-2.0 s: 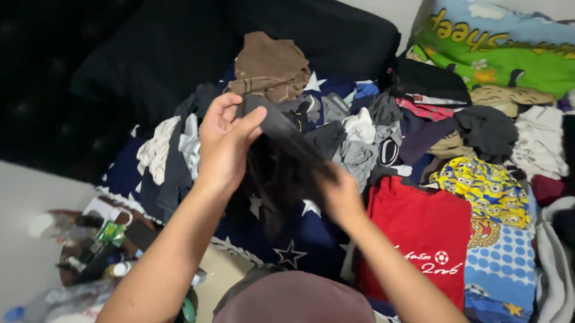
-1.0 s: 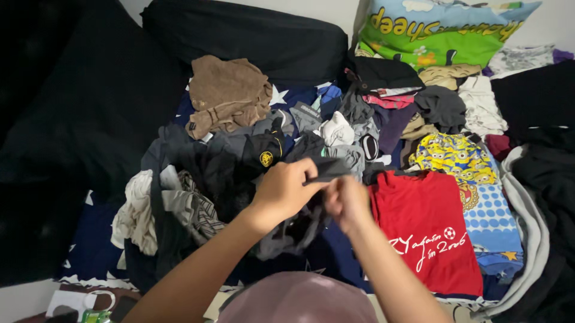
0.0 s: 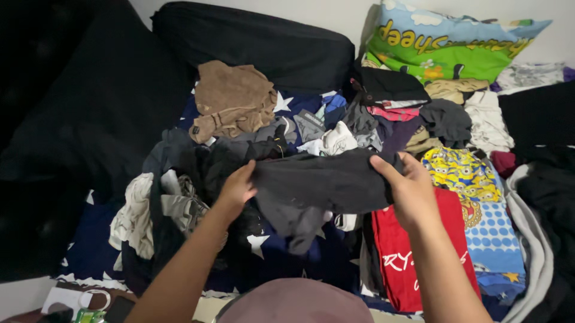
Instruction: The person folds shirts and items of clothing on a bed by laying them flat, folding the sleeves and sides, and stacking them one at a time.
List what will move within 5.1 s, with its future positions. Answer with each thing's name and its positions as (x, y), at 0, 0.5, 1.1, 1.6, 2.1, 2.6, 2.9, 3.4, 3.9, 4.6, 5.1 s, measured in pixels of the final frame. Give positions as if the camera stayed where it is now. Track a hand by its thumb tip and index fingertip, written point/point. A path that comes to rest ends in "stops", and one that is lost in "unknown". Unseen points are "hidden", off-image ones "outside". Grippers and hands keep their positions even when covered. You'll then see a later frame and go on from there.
dark gray printed T-shirt: (319, 188) (353, 176) (308, 194) (332, 169) (336, 178) (304, 209) (313, 173) (346, 163) (309, 185) (312, 187) (304, 202)
left hand: (257, 166)/(261, 167) (276, 193)/(262, 177) (326, 171)/(327, 177) (327, 210)/(333, 207) (363, 241)/(365, 231) (277, 165)/(279, 169) (260, 149)/(268, 154) (297, 188)/(296, 190) (284, 156)/(299, 153) (269, 161)/(278, 162) (358, 213)/(341, 210)
right hand: (374, 160)/(374, 159) (433, 134)/(440, 130) (326, 190)/(322, 202) (335, 167)/(327, 167) (343, 161)/(330, 155) (345, 206)/(340, 198) (402, 131)/(397, 139) (432, 79)/(423, 84) (319, 203)/(320, 209) (356, 175)/(345, 176) (351, 220)/(348, 193)

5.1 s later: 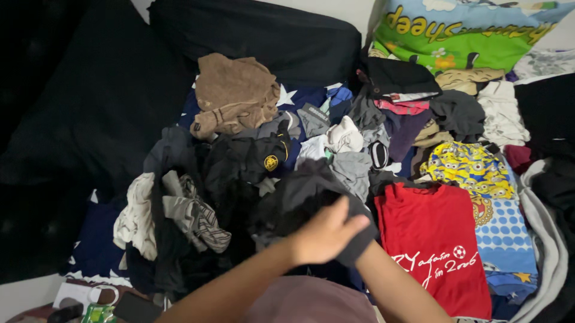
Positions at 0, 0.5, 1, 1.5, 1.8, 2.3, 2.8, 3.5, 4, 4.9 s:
dark gray printed T-shirt: (305, 205) (332, 204) (308, 171) (314, 152) (340, 144) (369, 158) (358, 154) (343, 120) (367, 27) (302, 177)
left hand: (362, 217)/(345, 212) (395, 240)/(391, 239) (191, 136)/(195, 129) (340, 162)/(330, 123) (313, 143)/(298, 82) (265, 122)/(261, 112) (256, 135)/(258, 103) (225, 89)/(223, 73) outside (226, 219)/(223, 220)
right hand: (355, 222)/(351, 194) (335, 180)/(320, 173) (439, 171)/(434, 166) (345, 191)/(375, 145) (402, 147)/(412, 135) (439, 139)/(440, 130) (497, 115)/(504, 98) (533, 35)/(537, 32) (533, 55)/(529, 52) (392, 209)/(396, 213)

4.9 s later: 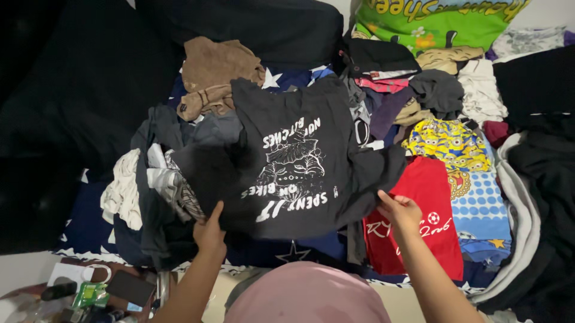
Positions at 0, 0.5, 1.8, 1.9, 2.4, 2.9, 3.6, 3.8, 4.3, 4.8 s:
dark gray printed T-shirt: (295, 161) (294, 162) (280, 159) (281, 157) (291, 165) (286, 147) (283, 158) (286, 154) (290, 159) (289, 164)
left hand: (220, 204)/(218, 206) (228, 188)/(224, 197) (265, 241)/(264, 233) (265, 219)/(261, 216) (308, 119)/(303, 129) (300, 82)/(300, 80) (255, 107)/(239, 101) (261, 91)/(259, 84) (277, 150)/(274, 143) (264, 213)/(255, 221)
right hand: (384, 192)/(389, 196) (388, 175)/(394, 182) (295, 224)/(294, 218) (312, 205)/(317, 197) (312, 221)/(321, 214) (313, 221)/(318, 224) (312, 231)/(326, 224) (310, 229)/(319, 224) (314, 230)/(315, 228) (306, 223)/(304, 224)

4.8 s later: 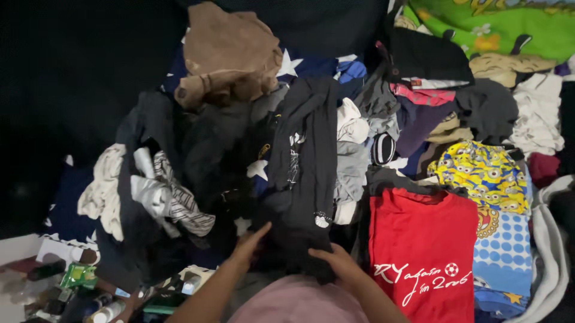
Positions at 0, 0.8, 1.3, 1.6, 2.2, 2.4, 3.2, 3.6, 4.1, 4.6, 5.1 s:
dark gray printed T-shirt: (301, 175) (303, 187) (294, 208) (284, 245) (275, 188) (276, 178) (280, 197) (318, 215) (554, 253) (419, 259) (415, 261)
left hand: (267, 226)/(257, 228) (271, 216)/(292, 223) (246, 252)/(239, 235) (234, 294)/(235, 267) (218, 160)/(230, 169) (247, 182)/(231, 172) (253, 209)/(273, 219) (278, 205)/(286, 199) (491, 247)/(477, 204) (382, 269)/(372, 269) (371, 284)/(364, 279)
right hand: (312, 251)/(309, 248) (327, 242)/(312, 241) (333, 270)/(350, 241) (334, 308)/(325, 297) (322, 153)/(309, 160) (315, 176)/(312, 182) (289, 206)/(289, 196) (355, 216)/(353, 198) outside (458, 308)/(446, 291) (459, 293)/(444, 278)

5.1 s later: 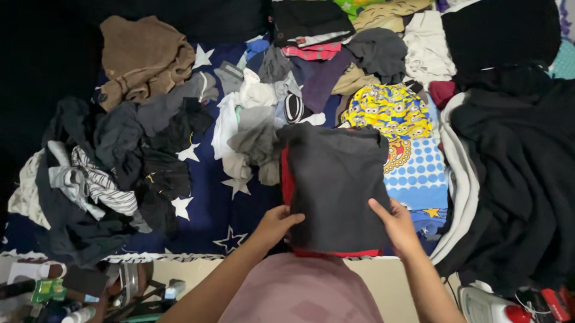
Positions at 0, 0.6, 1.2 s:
left hand: (299, 217)/(298, 217) (332, 234)/(328, 192) (330, 238)/(320, 193)
right hand: (375, 206)/(372, 203) (340, 162)/(357, 138) (305, 175)/(312, 145)

